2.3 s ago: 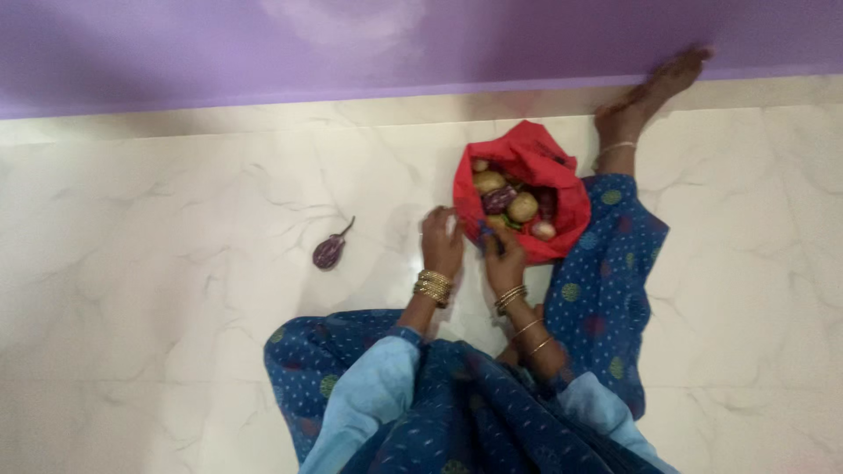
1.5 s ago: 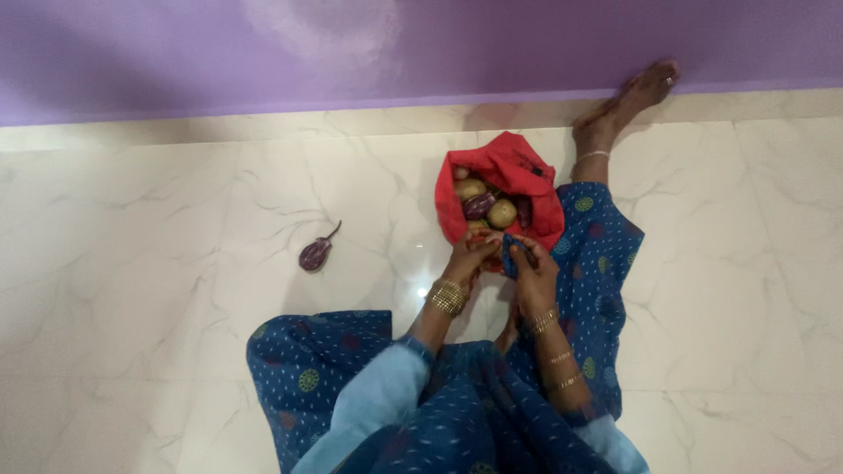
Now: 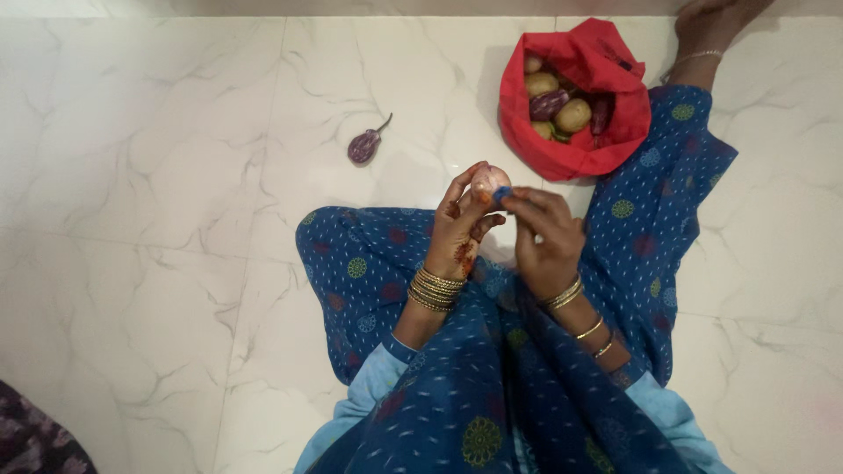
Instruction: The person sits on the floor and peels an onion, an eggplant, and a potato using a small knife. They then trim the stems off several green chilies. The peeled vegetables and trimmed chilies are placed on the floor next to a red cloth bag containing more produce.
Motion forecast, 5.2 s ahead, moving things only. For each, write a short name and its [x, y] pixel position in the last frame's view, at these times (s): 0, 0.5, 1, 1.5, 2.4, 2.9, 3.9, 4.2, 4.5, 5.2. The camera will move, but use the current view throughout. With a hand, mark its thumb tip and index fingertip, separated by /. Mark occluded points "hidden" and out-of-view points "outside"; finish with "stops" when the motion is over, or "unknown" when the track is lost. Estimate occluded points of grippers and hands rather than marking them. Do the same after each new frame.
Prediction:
small pink onion: [490, 182] [492, 188] [492, 187] [495, 203] [492, 196] [501, 203] [485, 183] [491, 185] [501, 196] [491, 188]
left hand: [484, 195]/[483, 167] [486, 197]/[491, 173] [483, 196]/[493, 172] [494, 207]/[495, 187] [493, 209]/[489, 181] [489, 205]/[499, 179] [466, 191]/[480, 162] [488, 200]/[484, 165] [500, 207]/[495, 168] [476, 193]/[488, 169]
right hand: [519, 211]/[509, 198] [521, 209]/[509, 195] [519, 208]/[512, 195] [524, 204]/[515, 191] [526, 204]/[516, 192] [526, 198]/[520, 182] [515, 214]/[510, 197] [524, 210]/[515, 197] [535, 199]/[526, 186] [514, 225]/[500, 209]

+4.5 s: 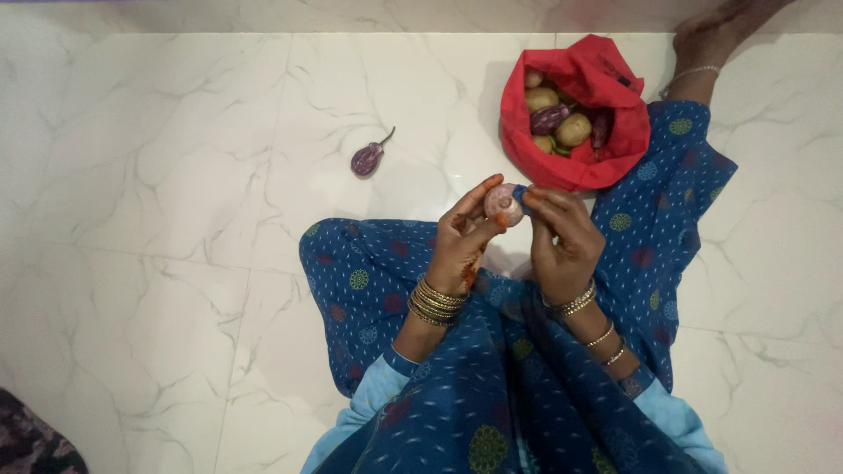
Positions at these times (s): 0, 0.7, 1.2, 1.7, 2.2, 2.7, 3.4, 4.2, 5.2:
small pink onion: [503, 204] [493, 196] [489, 195] [487, 193] [492, 196] [489, 197] [488, 201] stops
small blue knife: [520, 195] [499, 211] [494, 212] [490, 214] [504, 206] stops
left hand: [502, 215]/[498, 176] [478, 201]/[490, 177] [477, 201]/[488, 175] [474, 201]/[485, 173] [484, 203]/[483, 181] [478, 202]/[481, 182] [479, 205]/[484, 184] stops
right hand: [537, 208]/[529, 195] [516, 232]/[503, 217] [513, 233]/[498, 219] [511, 233]/[494, 220] [521, 221]/[510, 208] [518, 222]/[507, 208] [518, 227]/[504, 212] [516, 222]/[505, 209] [516, 215]/[508, 201]

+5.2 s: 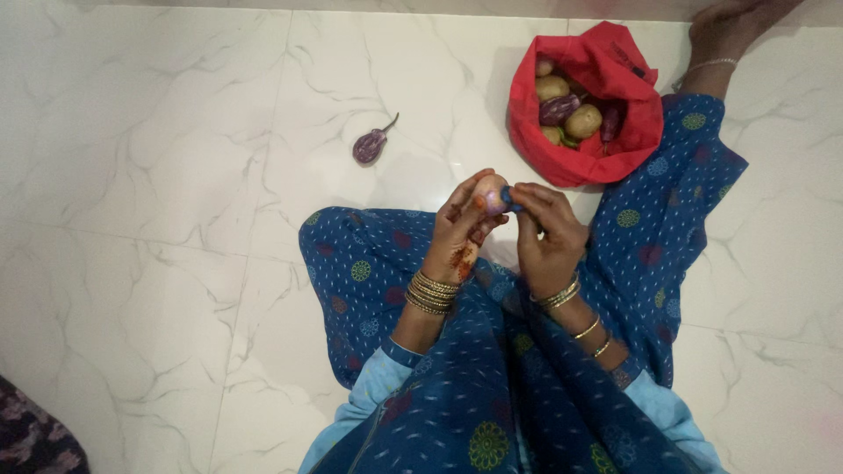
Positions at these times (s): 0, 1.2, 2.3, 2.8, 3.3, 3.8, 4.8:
small pink onion: [491, 194] [447, 133] [451, 97] stops
long-stemmed striped purple eggplant: [558, 109] [558, 109] [567, 68] [550, 161] [502, 211] stops
small blue knife: [508, 198] [473, 147] [588, 108] [573, 134] [515, 202] stops
left hand: [482, 198]/[489, 171] [460, 132]/[444, 121] [552, 96]/[558, 65] [547, 154]/[549, 143] [484, 197]/[500, 176] [489, 199]/[500, 176] [496, 202]/[507, 182]
right hand: [521, 205]/[514, 191] [466, 147]/[465, 132] [586, 108]/[591, 96] [578, 143]/[583, 124] [525, 213]/[520, 194] stops

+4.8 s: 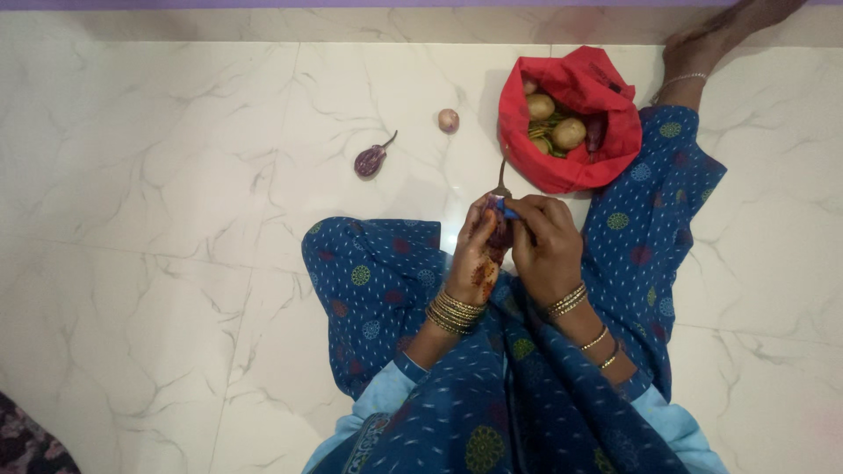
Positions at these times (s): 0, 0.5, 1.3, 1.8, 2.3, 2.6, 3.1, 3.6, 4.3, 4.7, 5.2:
long-stemmed striped purple eggplant: [498, 222] [492, 216] [491, 214] [491, 214] [481, 206] [488, 217] [495, 219] [488, 214] [489, 221] [479, 207] [477, 207]
small blue knife: [506, 211] [499, 207] [497, 201] [495, 202] [484, 219] [493, 205] [497, 203] [495, 209] [490, 207] [485, 219] [487, 217]
left hand: [488, 212]/[498, 194] [477, 206]/[491, 189] [480, 205]/[490, 186] [480, 204]/[489, 185] [466, 198]/[481, 187] [474, 204]/[488, 192] [475, 208]/[491, 197] [466, 203]/[483, 187] [469, 203]/[488, 203] [454, 194]/[482, 195] [456, 194]/[480, 187]
right hand: [516, 219]/[510, 202] [503, 220]/[505, 202] [509, 216]/[508, 202] [507, 215]/[503, 202] [496, 237]/[491, 224] [504, 228]/[497, 211] [513, 214]/[509, 200] [505, 223]/[503, 208] [506, 218]/[503, 205] [497, 237]/[491, 225] [496, 237]/[491, 226]

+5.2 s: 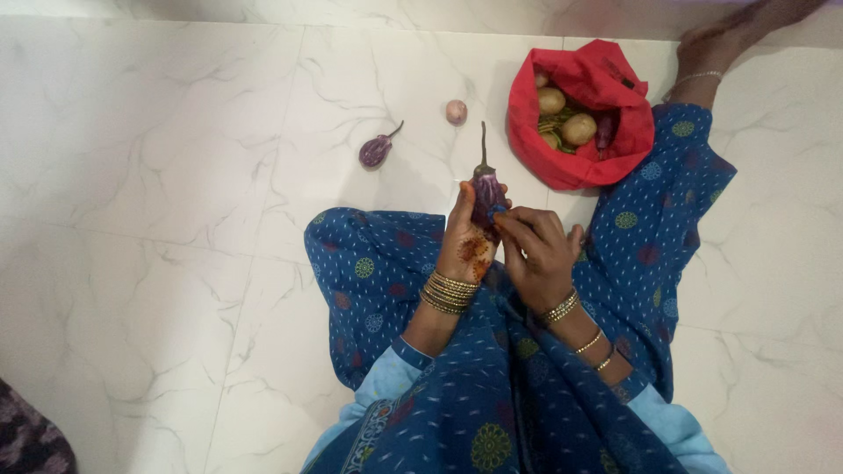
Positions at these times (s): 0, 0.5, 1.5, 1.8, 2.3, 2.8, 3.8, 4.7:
long-stemmed striped purple eggplant: [486, 199] [495, 200] [498, 199] [495, 197] [499, 201] [490, 189] [504, 204] [484, 196]
small blue knife: [497, 209] [500, 203] [504, 194] [500, 194] [506, 192] [496, 202] [509, 191] [498, 204]
left hand: [464, 185]/[489, 178] [474, 189]/[492, 178] [477, 186]/[498, 171] [471, 185]/[493, 170] [487, 190]/[500, 176] [470, 182]/[488, 168] [484, 194]/[503, 183] [463, 190]/[484, 181]
right hand: [505, 229]/[500, 219] [509, 224]/[505, 209] [516, 204]/[515, 191] [509, 216]/[505, 202] [521, 201]/[520, 187] [507, 215]/[504, 203] [528, 192]/[524, 181] [504, 224]/[501, 209]

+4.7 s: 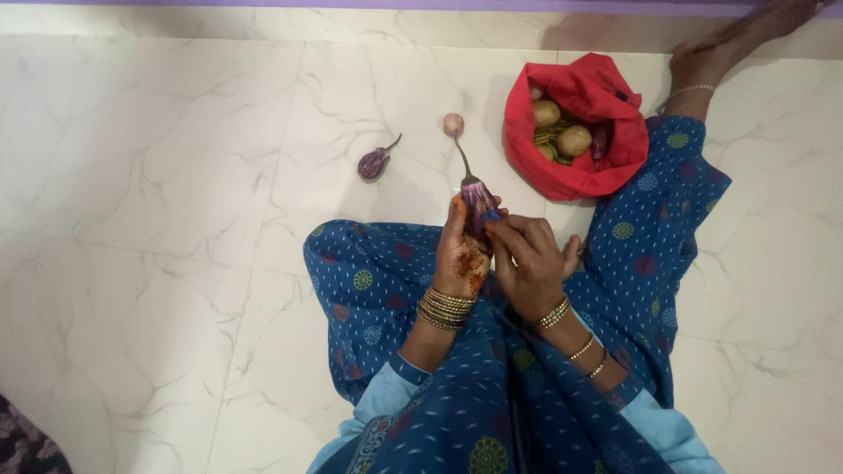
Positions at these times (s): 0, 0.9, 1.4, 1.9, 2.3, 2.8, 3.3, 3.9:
long-stemmed striped purple eggplant: [478, 208] [485, 216] [477, 203] [479, 207] [485, 216] [473, 208] [461, 201] [477, 206]
small blue knife: [491, 216] [495, 210] [487, 221] [491, 213] [493, 211] [486, 214] [476, 232] [488, 204]
right hand: [497, 236]/[494, 222] [506, 223]/[504, 206] [493, 241]/[490, 224] [495, 236]/[492, 219] [509, 221]/[507, 206] [495, 235]/[490, 218] [488, 250]/[480, 233] [499, 221]/[497, 208]

